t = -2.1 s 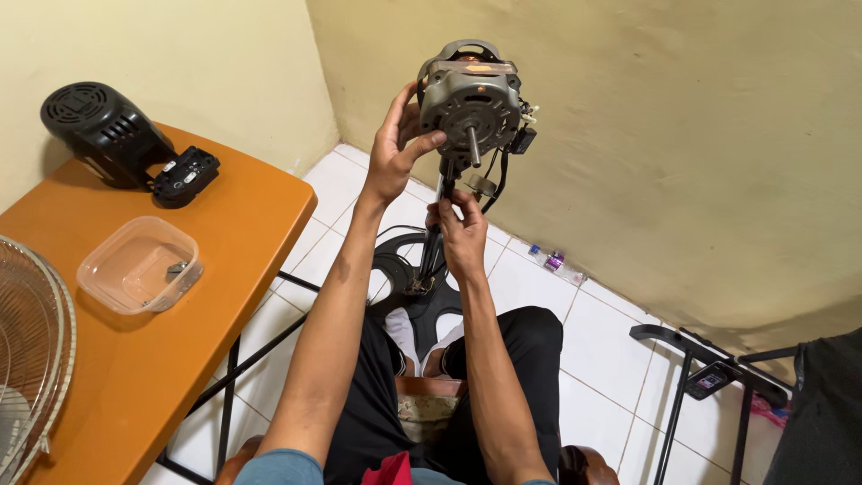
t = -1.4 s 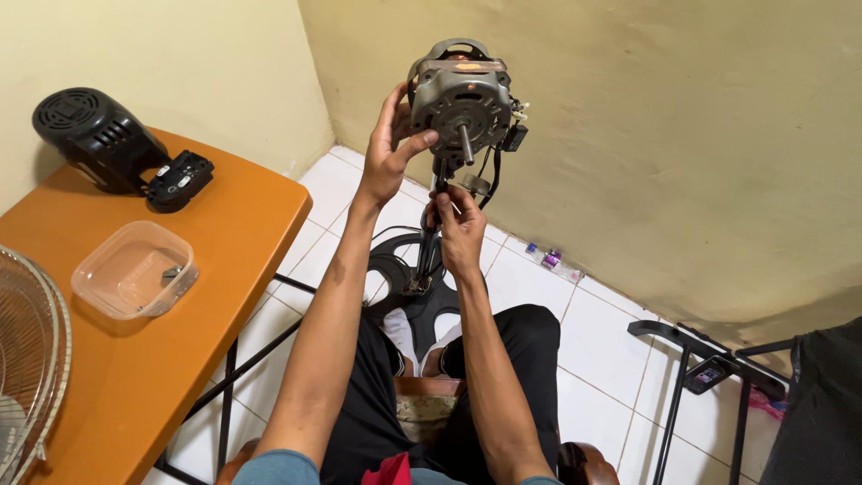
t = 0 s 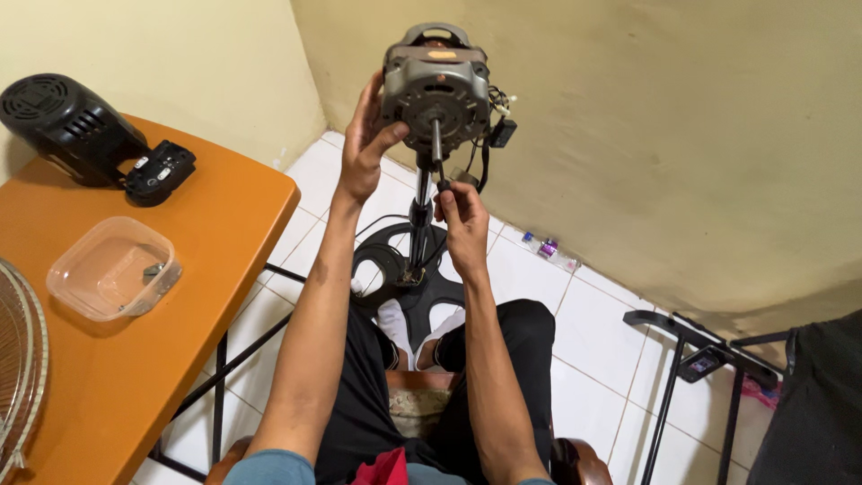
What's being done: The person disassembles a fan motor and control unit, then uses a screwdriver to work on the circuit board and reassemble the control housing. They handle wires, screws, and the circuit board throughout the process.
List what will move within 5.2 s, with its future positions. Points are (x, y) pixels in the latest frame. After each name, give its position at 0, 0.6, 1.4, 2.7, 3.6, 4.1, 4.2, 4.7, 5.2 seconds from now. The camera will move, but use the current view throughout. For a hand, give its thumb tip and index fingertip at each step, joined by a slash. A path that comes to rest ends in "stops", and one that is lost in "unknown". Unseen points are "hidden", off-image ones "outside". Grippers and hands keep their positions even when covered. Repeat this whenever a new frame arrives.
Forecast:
metal fan motor: (436, 89) (445, 91) (444, 94) (448, 98) (453, 98) (453, 97) (453, 97) (447, 99) (445, 100)
left hand: (405, 128)/(385, 70) (412, 132)/(390, 73) (413, 134)/(390, 77) (416, 138)/(391, 78) (422, 140)/(399, 80) (422, 144)/(396, 81) (421, 144)/(396, 81) (415, 146)/(390, 85) (414, 138)/(391, 82)

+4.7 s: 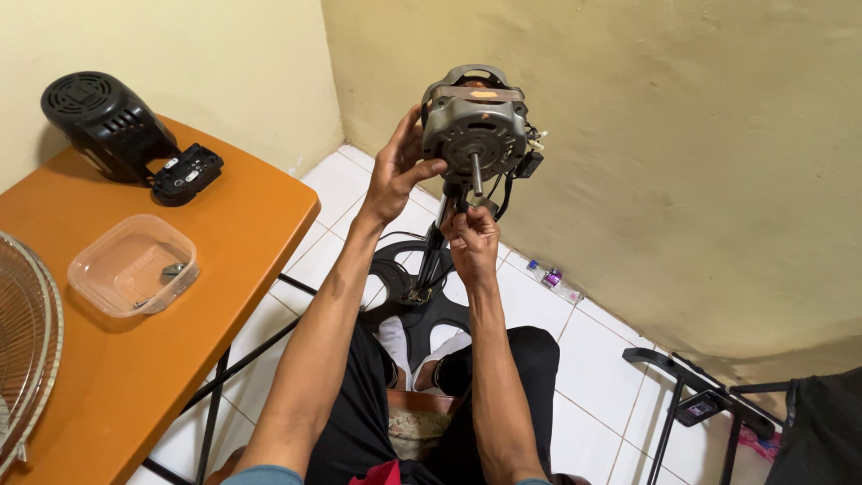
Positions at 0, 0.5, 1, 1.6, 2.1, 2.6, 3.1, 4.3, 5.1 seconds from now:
right hand: (462, 215)/(465, 215) (455, 216)/(461, 216) (446, 217)/(454, 218) (445, 218)/(454, 220) (448, 217)/(450, 213) (449, 214)/(451, 219) (445, 214)/(450, 215) (460, 212)/(459, 215) (461, 216)/(461, 218)

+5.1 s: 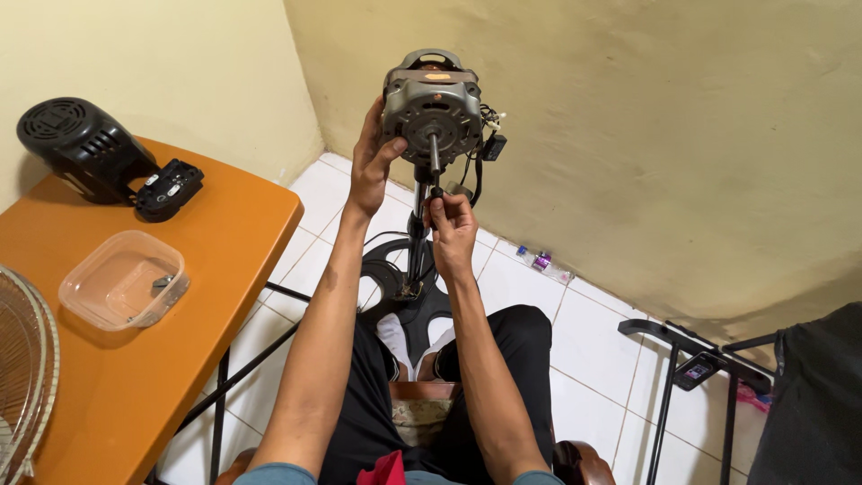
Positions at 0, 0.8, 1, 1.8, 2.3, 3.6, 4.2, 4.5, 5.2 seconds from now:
black-handled screwdriver: (436, 191) (435, 193) (434, 191) (433, 195) (433, 210) (517, 95) (524, 129) (530, 122) (522, 139)
left hand: (401, 143)/(387, 95) (401, 144)/(388, 95) (401, 143)/(387, 95) (406, 148)/(387, 98) (397, 143)/(390, 100) (411, 131)/(413, 113) (394, 84)/(411, 57) (390, 74)/(418, 62) (379, 72)/(410, 48)
right hand: (438, 201)/(439, 203) (435, 203)/(438, 204) (436, 203)/(438, 202) (435, 205)/(441, 205) (432, 219)/(437, 216) (495, 60)/(470, 82) (476, 105)/(485, 96) (478, 112)/(480, 102) (482, 119)/(488, 97)

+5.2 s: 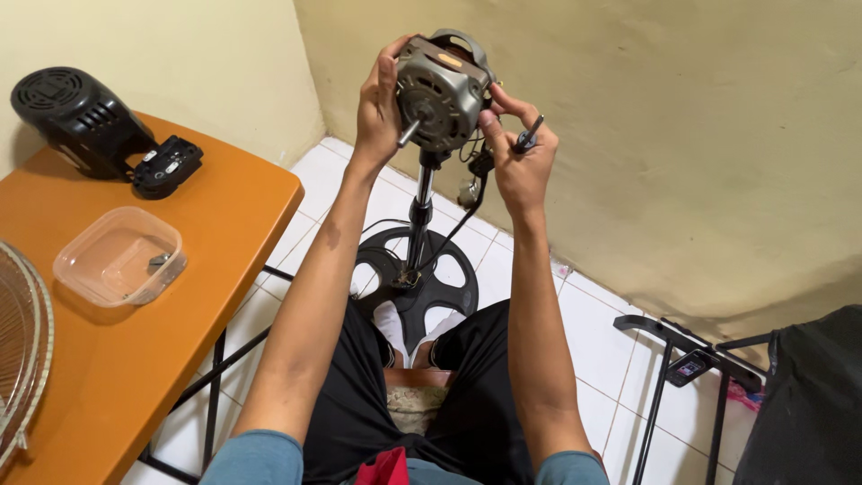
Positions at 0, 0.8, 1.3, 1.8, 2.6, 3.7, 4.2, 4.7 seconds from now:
metal fan motor: (442, 92) (427, 102) stops
black-handled screwdriver: (527, 137) (318, 243) (209, 244) (139, 241) (165, 269) (203, 217) (202, 248) (233, 245)
left hand: (382, 63)/(415, 39) (275, 231)/(269, 209) (148, 296)/(147, 277) (143, 298)/(64, 272) (140, 306)/(102, 282) (239, 242)/(233, 224) (205, 259)/(193, 239) (244, 236)/(251, 245)
right hand: (486, 115)/(493, 92) (306, 252)/(315, 239) (217, 256)/(224, 248) (139, 247)/(141, 237) (178, 259)/(187, 247) (276, 251)/(275, 239) (208, 251)/(203, 241) (272, 229)/(272, 222)

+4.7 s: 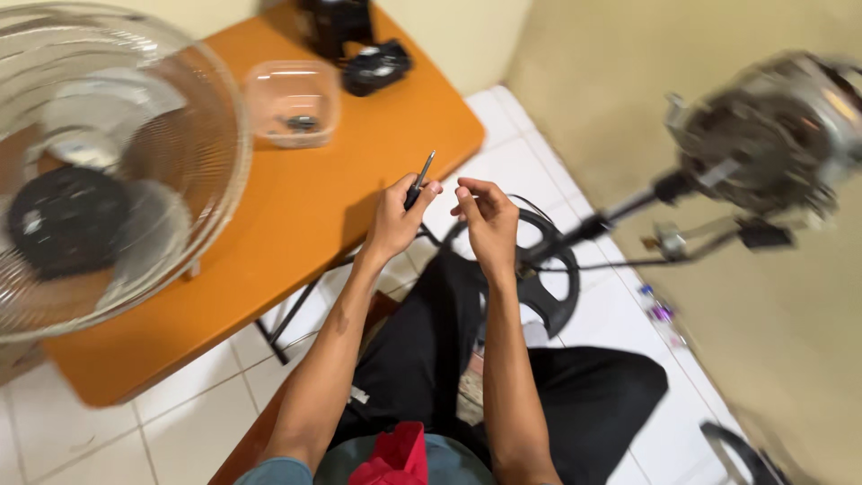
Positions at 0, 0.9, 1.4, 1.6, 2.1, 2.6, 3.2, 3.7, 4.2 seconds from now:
black-handled screwdriver: (418, 185) (560, 252) (560, 226) (575, 237) (459, 188) (373, 142) (379, 126) (391, 157) (371, 152)
circuit board with wires: hidden hidden (534, 294) (519, 278) (486, 258) (404, 176) (409, 182) (411, 163) (396, 163)
left hand: (435, 183)/(431, 192) (584, 276)/(584, 251) (577, 239)/(587, 231) (609, 252)/(624, 240) (496, 212)/(492, 173) (392, 145)/(384, 149) (397, 124)/(396, 123) (415, 175)/(402, 160) (397, 181)/(386, 158)
right hand: (461, 188)/(461, 180) (596, 265)/(591, 259) (622, 255)/(621, 240) (550, 263)/(554, 247) (558, 200)/(534, 187) (508, 113)/(493, 99) (419, 110)/(420, 106) (446, 101)/(439, 104) (436, 120)/(433, 111)

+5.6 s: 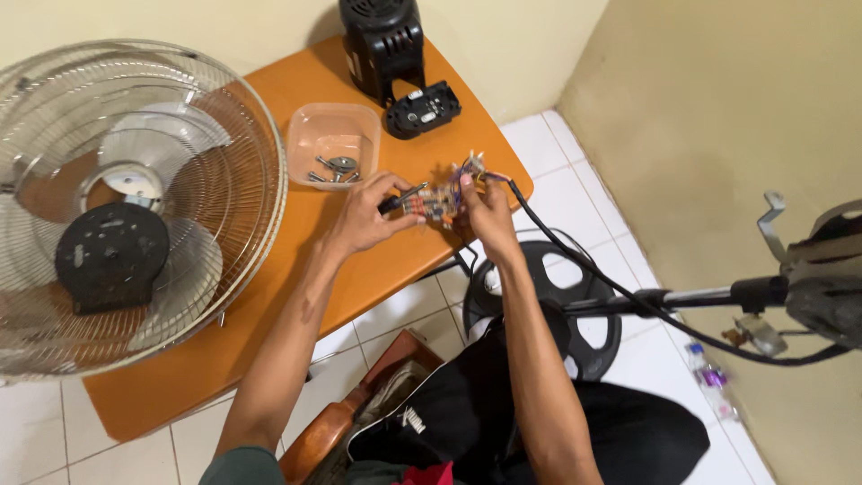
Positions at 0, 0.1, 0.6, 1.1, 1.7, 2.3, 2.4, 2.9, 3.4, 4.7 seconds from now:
black-handled screwdriver: (396, 201) (383, 190) (420, 175) (412, 185) (414, 186) (400, 174) (399, 176) (405, 170) (401, 170) (393, 166)
circuit board with wires: (434, 203) (424, 185) (443, 152) (437, 175) (441, 173) (450, 168) (453, 159) (443, 172) stops
left hand: (420, 217)/(408, 192) (413, 204)/(401, 174) (434, 174)/(429, 134) (432, 186)/(422, 153) (438, 187)/(433, 153) (433, 185)/(431, 146) (431, 181)/(431, 148) (431, 169)/(436, 174) (427, 165)/(433, 174) (421, 160)/(422, 148)
right hand: (464, 179)/(461, 177) (464, 173)/(458, 167) (462, 173)/(487, 147) (453, 190)/(476, 192) (454, 185)/(468, 152) (464, 165)/(471, 153) (466, 157)/(474, 143) (463, 193)/(477, 146) (474, 183)/(479, 168) (460, 181)/(458, 179)

